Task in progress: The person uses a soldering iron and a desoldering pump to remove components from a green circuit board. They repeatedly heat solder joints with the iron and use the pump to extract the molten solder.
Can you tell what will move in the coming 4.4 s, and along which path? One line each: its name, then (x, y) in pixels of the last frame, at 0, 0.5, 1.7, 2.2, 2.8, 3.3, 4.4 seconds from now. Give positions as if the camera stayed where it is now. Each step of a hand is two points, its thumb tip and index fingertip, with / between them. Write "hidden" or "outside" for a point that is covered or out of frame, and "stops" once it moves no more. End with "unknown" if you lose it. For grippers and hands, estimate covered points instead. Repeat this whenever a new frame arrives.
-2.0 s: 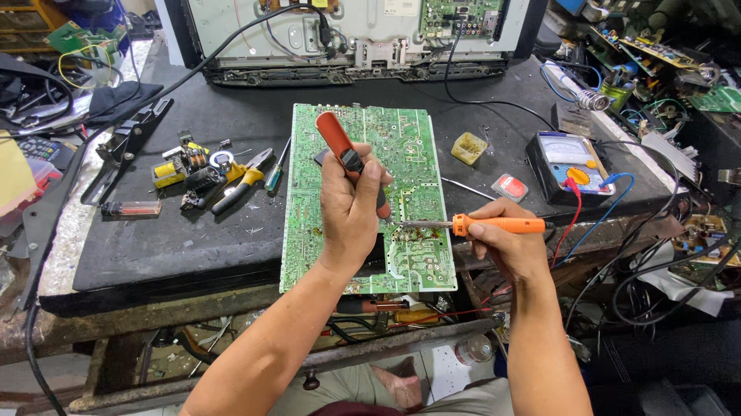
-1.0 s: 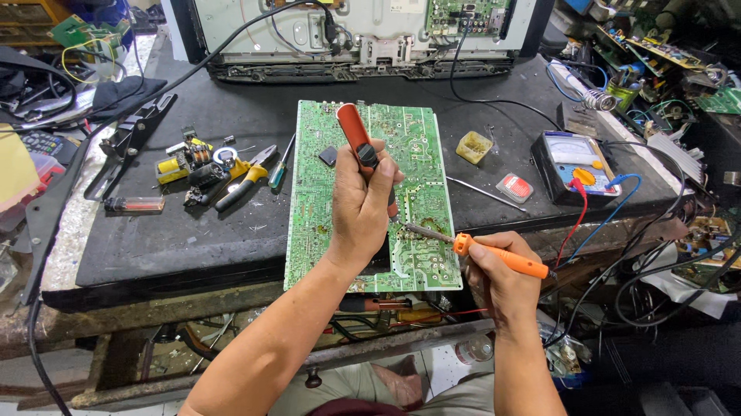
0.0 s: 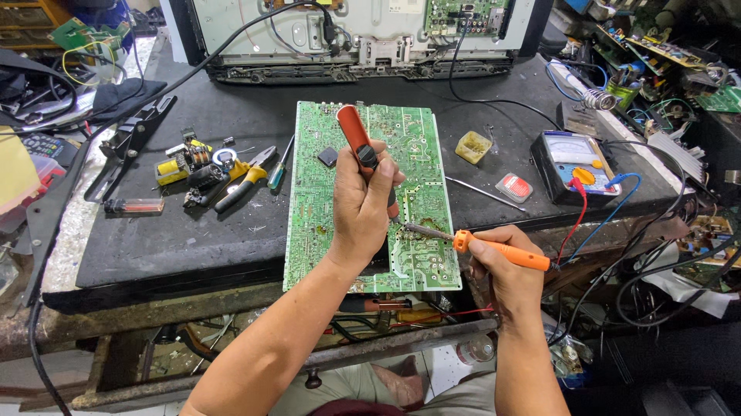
orange soldering iron: (479, 245) (548, 244) (483, 246) (480, 245) (476, 249) (545, 261) (470, 269)
red and black desoldering pump: (367, 158) (421, 183) (327, 203) (369, 164) (379, 164) (357, 184) (319, 224)
left hand: (385, 164)/(384, 150) (430, 196)/(427, 187) (334, 194)/(337, 167) (389, 168)/(386, 145) (399, 167)/(397, 144) (396, 198)/(400, 179) (312, 210)/(324, 205)
right hand: (474, 242)/(480, 235) (543, 240)/(547, 246) (483, 243)/(484, 237) (477, 244)/(481, 238) (470, 245)/(475, 241) (547, 269)/(558, 255) (472, 288)/(474, 252)

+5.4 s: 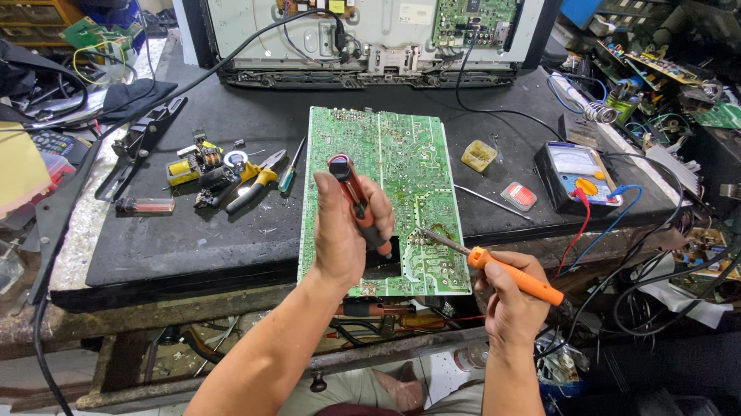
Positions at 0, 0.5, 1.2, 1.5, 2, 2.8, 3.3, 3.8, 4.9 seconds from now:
orange soldering iron: (493, 265) (485, 262) (482, 264) (481, 263) (481, 262) (520, 272) (504, 274) (478, 267) (485, 267)
red and black desoldering pump: (361, 210) (362, 192) (375, 170) (389, 170) (392, 169) (387, 190) (287, 177) hidden hidden
left hand: (323, 186)/(380, 215) (361, 183)/(379, 181) (397, 177)/(393, 163) (407, 176)/(406, 161) (412, 175)/(410, 161) (401, 199)/(403, 184) (292, 207)/(279, 169) (371, 378)/(383, 352) (378, 240)/(382, 242)
right hand: (492, 265)/(492, 258) (485, 263)/(485, 256) (473, 265)/(481, 254) (474, 263)/(480, 252) (474, 262)/(480, 249) (522, 279)/(532, 259) (477, 294)/(501, 270) (453, 290)/(468, 265) (445, 295)/(473, 259)

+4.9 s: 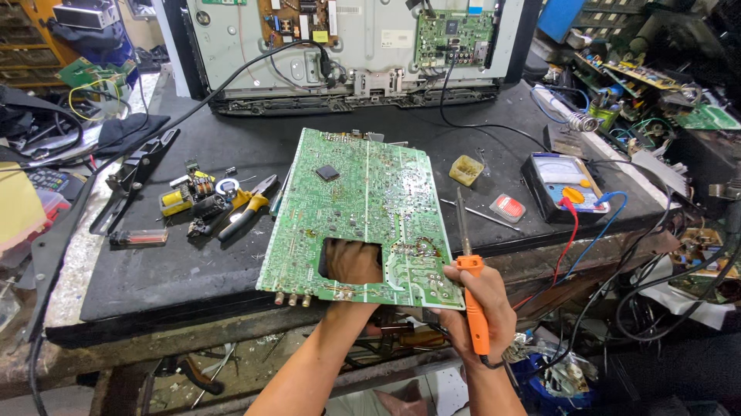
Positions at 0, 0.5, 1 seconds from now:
left hand: (371, 257)/(375, 259) (373, 250)/(366, 263) (370, 249)/(358, 266)
right hand: (435, 310)/(460, 273) (433, 311)/(449, 284) (435, 309)/(459, 279)

